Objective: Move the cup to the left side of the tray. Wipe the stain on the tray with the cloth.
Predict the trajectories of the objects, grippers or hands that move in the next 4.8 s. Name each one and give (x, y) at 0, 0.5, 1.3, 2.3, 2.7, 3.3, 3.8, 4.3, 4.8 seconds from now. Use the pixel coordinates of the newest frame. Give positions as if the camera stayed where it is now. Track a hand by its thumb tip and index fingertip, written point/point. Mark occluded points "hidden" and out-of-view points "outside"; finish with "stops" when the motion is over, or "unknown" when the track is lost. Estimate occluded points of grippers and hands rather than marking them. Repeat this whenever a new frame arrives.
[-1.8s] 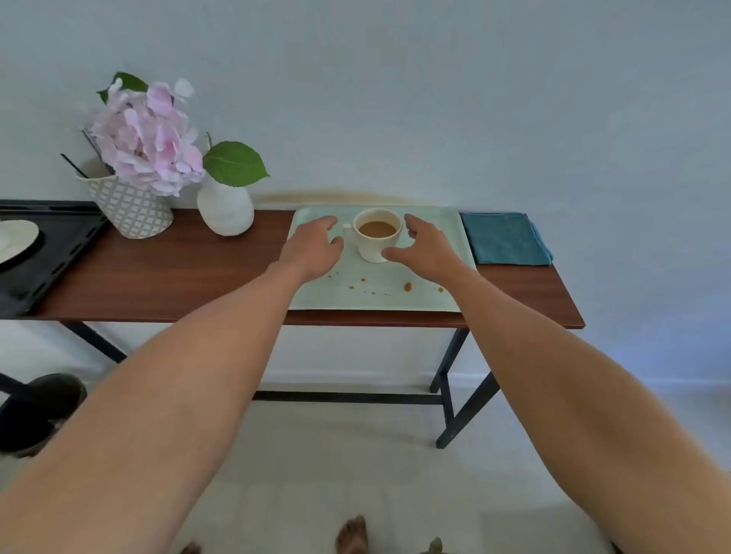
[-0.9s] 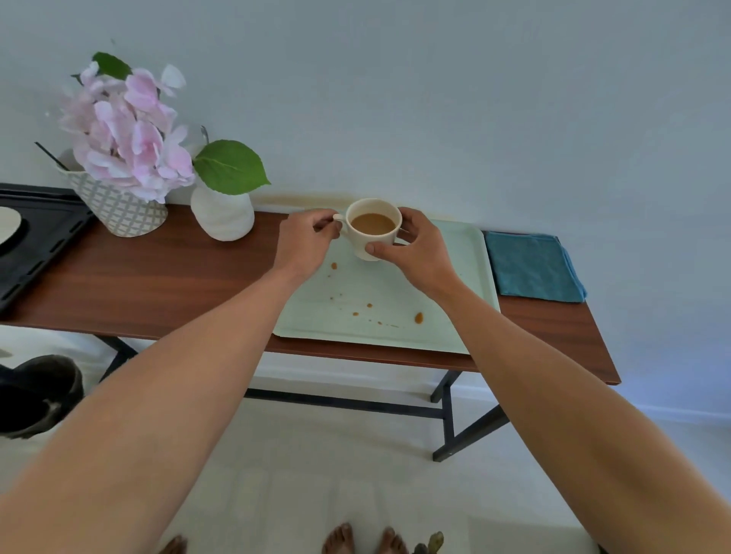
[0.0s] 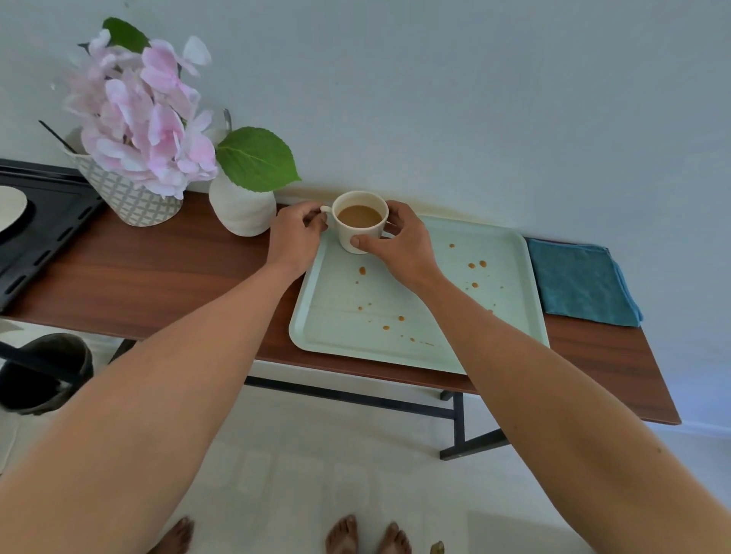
teal cloth: (581, 282) (581, 282) (581, 282) (611, 229) (502, 212) (459, 271) (456, 272) (447, 259) (450, 258)
left hand: (322, 218)/(332, 212) (370, 193)/(356, 164) (557, 252)/(541, 224) (557, 204)/(563, 210) (461, 177)/(455, 177) (428, 243)/(422, 238) (327, 261)/(332, 247) (309, 269)/(318, 240) (309, 268)/(316, 239)
right hand: (354, 241)/(378, 209) (414, 219)/(429, 196) (614, 258)/(614, 242) (646, 206)/(643, 199) (544, 184)/(551, 159) (494, 247)/(502, 230) (432, 257)/(446, 243) (409, 252)/(432, 229) (423, 255)/(428, 229)

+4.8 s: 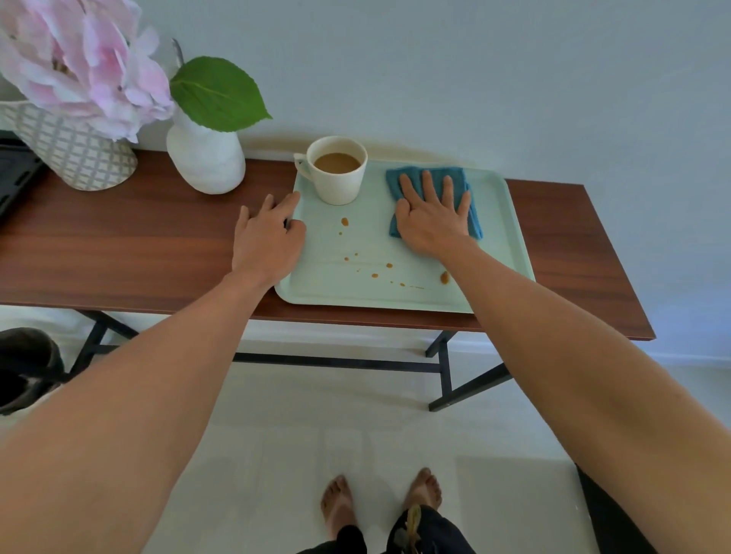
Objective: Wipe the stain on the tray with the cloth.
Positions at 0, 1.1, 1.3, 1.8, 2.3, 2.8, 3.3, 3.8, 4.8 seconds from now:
teal cloth: (433, 202) (451, 201) (413, 226) (374, 245) (362, 262) (379, 274) (398, 262) (416, 252) (476, 247)
right hand: (406, 201)/(409, 175) (424, 201)/(430, 176) (388, 229)/(384, 200) (353, 253)/(341, 225) (347, 274)/(324, 252) (367, 290)/(339, 272) (381, 277)/(359, 250) (391, 258)/(383, 228) (438, 245)/(464, 220)

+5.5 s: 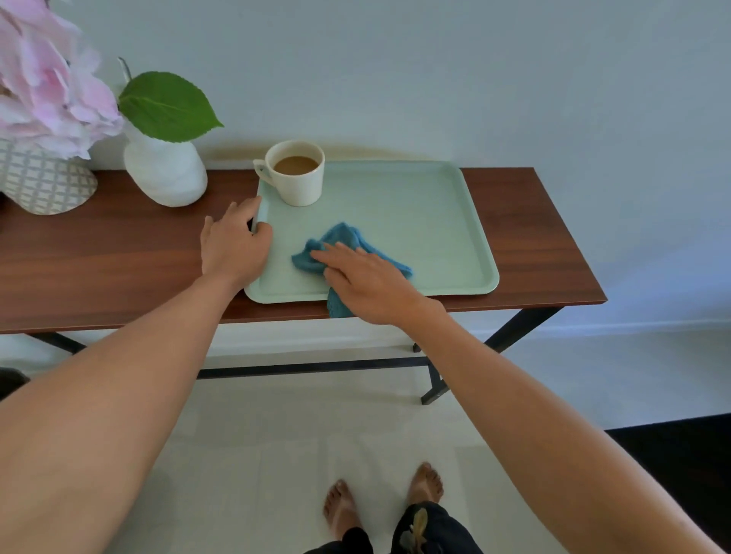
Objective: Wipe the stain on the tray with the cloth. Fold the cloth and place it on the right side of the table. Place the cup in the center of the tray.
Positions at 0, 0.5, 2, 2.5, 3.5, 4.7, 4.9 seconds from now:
cream cup of coffee: (296, 172) (296, 172) (296, 172) (296, 172) (296, 172) (320, 162) (349, 168)
teal cloth: (346, 262) (409, 202) (511, 201) (518, 196) stops
left hand: (260, 225)/(265, 201) (382, 130)/(395, 174) (480, 171)/(466, 164) (504, 200)/(483, 181) (296, 174)/(281, 151) (274, 153)/(284, 151) (303, 162)/(309, 155)
right hand: (331, 266)/(314, 248) (423, 160)/(402, 164) (544, 177)/(548, 172) (538, 194)/(531, 185) (379, 191)/(378, 163) (318, 185)/(334, 148) (347, 192)/(363, 154)

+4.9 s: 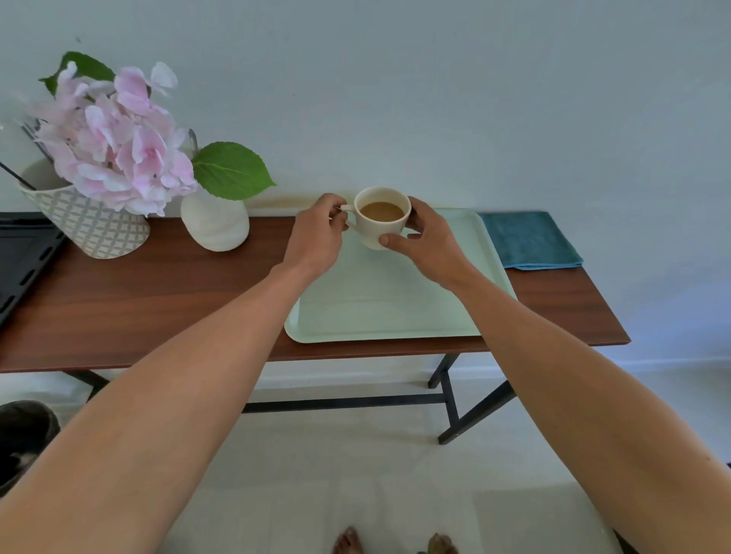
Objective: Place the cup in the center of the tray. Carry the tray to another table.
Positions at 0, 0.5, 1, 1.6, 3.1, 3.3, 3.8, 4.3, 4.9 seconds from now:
cream cup of coffee: (382, 217) (406, 247) (402, 246) (402, 245) (414, 220) (441, 221) (612, 273) outside outside
pale green tray: (397, 274) (397, 274) (397, 274) (397, 274) (410, 252) (435, 255) (588, 306) outside outside
left hand: (341, 212)/(345, 206) (365, 243)/(370, 239) (361, 244)/(366, 240) (328, 259)/(313, 233) (315, 243)/(299, 236) (339, 237)/(323, 224) (488, 253)/(472, 247) outside outside
right hand: (381, 239)/(394, 204) (409, 270)/(420, 233) (406, 269)/(418, 232) (457, 257)/(477, 229) (498, 252)/(519, 230) (529, 261)/(551, 240) (719, 360)/outside outside unknown

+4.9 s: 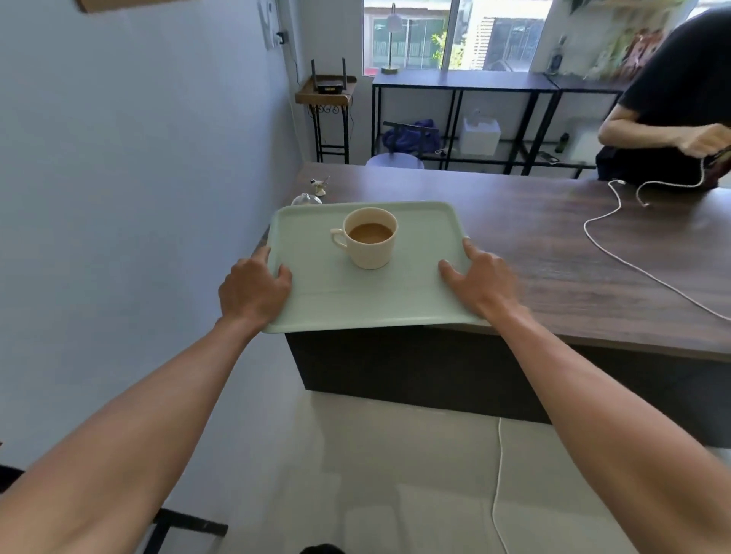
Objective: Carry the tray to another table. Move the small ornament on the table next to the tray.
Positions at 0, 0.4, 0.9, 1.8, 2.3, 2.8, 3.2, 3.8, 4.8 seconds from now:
cream cup of coffee: (370, 238) (402, 226) (399, 221) (392, 222) stops
pale green tray: (368, 266) (399, 249) (395, 238) stops
glass dish with yellow ornament: (306, 201) (306, 201) (306, 201) (306, 201) (306, 201) (306, 201) (307, 204) (309, 198) (330, 169)
small bird figurine: (318, 187) (318, 187) (318, 187) (318, 187) (318, 187) (318, 187) (318, 187) (327, 178) (370, 168)
left hand: (280, 266)/(266, 251) (330, 242)/(316, 233) (338, 232)/(329, 222) (340, 229)/(330, 221) (340, 229)/(330, 221) (321, 202)/(299, 183) (322, 208)/(297, 186) (321, 205)/(298, 183) (340, 176)/(318, 157)
right hand: (443, 259)/(469, 235) (462, 248)/(486, 231) (448, 240)/(470, 228) (443, 238)/(463, 229) (443, 238)/(462, 229) (379, 162)/(382, 151) (321, 178)/(325, 167) (327, 181)/(331, 183) (367, 171)/(374, 171)

